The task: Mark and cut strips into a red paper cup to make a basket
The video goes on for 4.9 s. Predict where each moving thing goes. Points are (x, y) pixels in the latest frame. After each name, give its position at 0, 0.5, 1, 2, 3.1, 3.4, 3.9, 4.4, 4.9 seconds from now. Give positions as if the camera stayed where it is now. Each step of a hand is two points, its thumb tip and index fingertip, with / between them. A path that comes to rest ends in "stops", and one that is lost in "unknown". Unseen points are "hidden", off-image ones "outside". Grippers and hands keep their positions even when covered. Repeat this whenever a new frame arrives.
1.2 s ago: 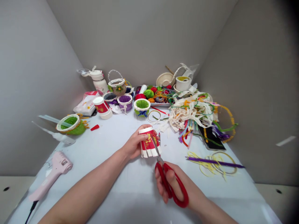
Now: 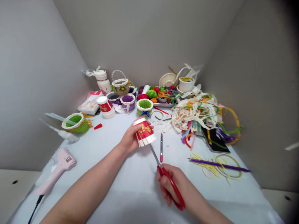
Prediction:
red paper cup: (144, 133) (142, 127) (142, 129) (148, 135) (148, 135) (148, 135) (152, 140) (154, 142) (156, 144)
red-handled scissors: (164, 175) (162, 174) (162, 175) (164, 171) (167, 172) (166, 171) (166, 171) stops
left hand: (143, 125)/(145, 120) (138, 121)/(141, 118) (141, 121)/(143, 119) (149, 127)/(147, 121) (149, 127)/(147, 123) (147, 126)/(147, 122) (153, 131)/(152, 126) (155, 134)/(153, 127) (156, 136)/(156, 129)
right hand: (156, 171)/(159, 182) (155, 177)/(159, 183) (159, 179)/(157, 182) (162, 173)/(157, 177) (164, 169)/(161, 178) (163, 171)/(160, 178) (165, 170)/(159, 177) (166, 167)/(159, 174) (165, 167)/(161, 174)

